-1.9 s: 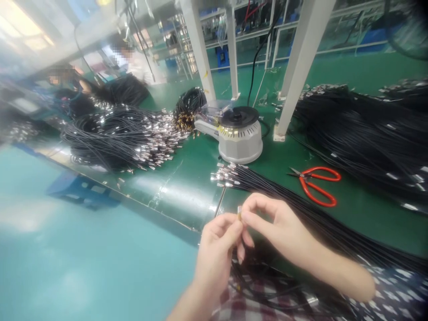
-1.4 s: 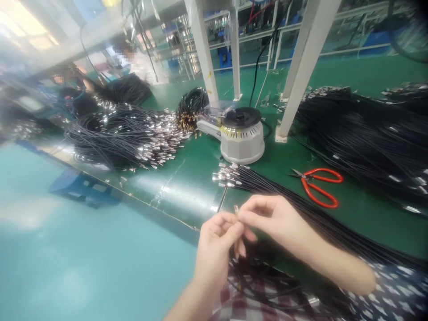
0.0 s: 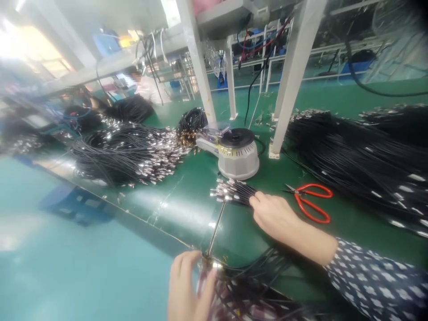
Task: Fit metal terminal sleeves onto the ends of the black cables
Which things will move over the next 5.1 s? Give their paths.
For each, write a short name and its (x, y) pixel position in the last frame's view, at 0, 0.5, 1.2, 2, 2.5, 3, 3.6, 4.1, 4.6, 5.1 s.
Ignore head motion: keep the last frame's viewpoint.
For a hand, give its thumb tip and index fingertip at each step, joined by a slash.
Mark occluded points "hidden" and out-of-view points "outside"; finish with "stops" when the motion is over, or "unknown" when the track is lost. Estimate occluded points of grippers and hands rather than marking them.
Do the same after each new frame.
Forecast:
red-handled scissors: (308, 200) (308, 200) (308, 200) (308, 200) (313, 202) (339, 253) (336, 251) (345, 267) (347, 269) (350, 278)
black cable with metal connector: hidden hidden hidden (264, 242) (268, 229) (291, 241) (295, 255) (299, 265) (301, 268) (303, 273)
left hand: (211, 267)/(204, 258) (231, 254)/(232, 257) (237, 273)/(242, 281) (266, 249)/(281, 263) (264, 234)/(271, 233) (289, 246)/(296, 252) (292, 256)/(301, 266) (294, 263)/(306, 274) (298, 268)/(308, 279) (301, 273)/(312, 284)
right hand: (263, 206)/(258, 211) (252, 202)/(251, 204) (235, 207)/(237, 206) (318, 203)/(316, 199) (316, 203)/(311, 202) (324, 263)/(333, 261) (322, 257)/(352, 260) (333, 282)/(362, 277) (331, 289)/(370, 284) (340, 305)/(373, 293)

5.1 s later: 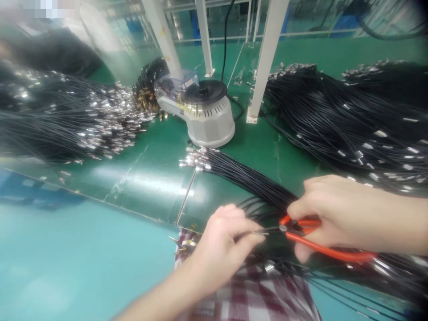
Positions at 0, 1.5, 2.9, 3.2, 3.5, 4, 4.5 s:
red-handled scissors: (304, 234) hidden (274, 148) stops
black cable with metal connector: (263, 232) (183, 205) (186, 203) (182, 203) (179, 204) (184, 203) (179, 199)
piece of yellow tape: hidden hidden (183, 109) (172, 101) (190, 177) (213, 205) (207, 198)
piece of yellow tape: hidden hidden hidden hidden hidden (223, 212) (207, 186)
left hand: (261, 233)/(270, 241) (185, 207)/(190, 206) (188, 203)/(196, 214) unknown

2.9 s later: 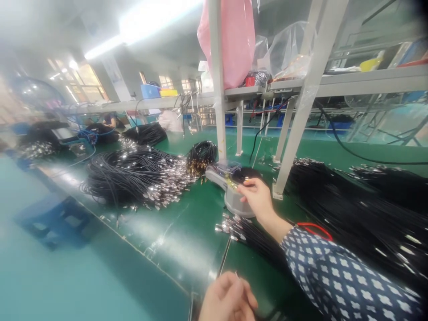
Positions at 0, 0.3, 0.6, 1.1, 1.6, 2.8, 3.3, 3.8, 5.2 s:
black cable with metal connector: (236, 275) (233, 274) (231, 273) (236, 274) (234, 268) (258, 275) (258, 275) (257, 275) (254, 274)
piece of yellow tape: (234, 185) (233, 184) (250, 248) (267, 283) (259, 274) (261, 283) (261, 284) (261, 284) (258, 283)
piece of yellow tape: hidden hidden hidden (279, 295) (258, 260) (265, 260) (264, 260) (265, 256) (266, 261)
right hand: (241, 184)/(242, 185) (239, 178)/(239, 180) (250, 226)/(254, 251) (262, 264)/(279, 300) (258, 276)/(262, 282) (263, 282)/(269, 290) (262, 283)/(268, 292) (266, 275)/(265, 284) (262, 277)/(271, 294)

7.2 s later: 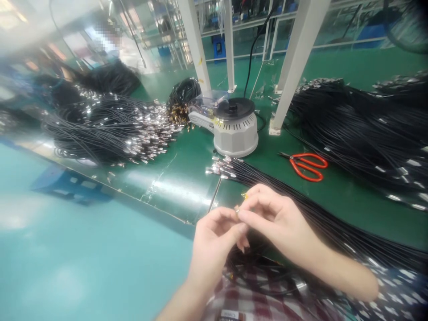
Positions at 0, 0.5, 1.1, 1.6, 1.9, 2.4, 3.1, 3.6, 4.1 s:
black cable with metal connector: (237, 210) (237, 212) (236, 205) (236, 206) (237, 207) (248, 225) (247, 211) (231, 200) (227, 205)
piece of yellow tape: (244, 195) hidden hidden hidden hidden (246, 190) (247, 187) (258, 210) hidden
left hand: (246, 221)/(239, 225) (247, 221)/(251, 226) (245, 217)/(248, 222) (246, 217)/(244, 221) (250, 220)/(241, 226) (257, 223)/(243, 229) (251, 211)/(256, 223) (249, 204)/(248, 206) (246, 205)/(241, 213)
right hand: (239, 214)/(243, 222) (237, 215)/(238, 213) (237, 196)/(237, 202) (240, 200)/(242, 208) (239, 210)/(243, 213) (242, 203)/(249, 213) (245, 204)/(258, 218) (262, 183)/(263, 199) (255, 188)/(252, 202)

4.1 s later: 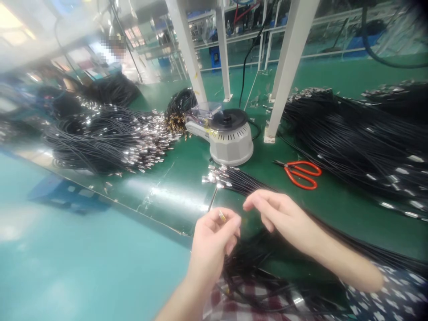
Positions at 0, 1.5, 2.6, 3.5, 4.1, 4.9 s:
black cable with metal connector: (222, 217) (246, 215) (242, 215) (242, 218) (237, 214) (237, 215)
left hand: (241, 216)/(236, 225) (251, 226)/(248, 230) (241, 218)/(246, 229) (238, 218)/(242, 230) (238, 217)/(238, 223) (252, 227)/(238, 224)
right hand: (249, 199)/(248, 214) (249, 221)/(258, 230) (252, 219)/(256, 235) (248, 221)/(252, 232) (250, 208)/(242, 212) (244, 216)/(247, 225)

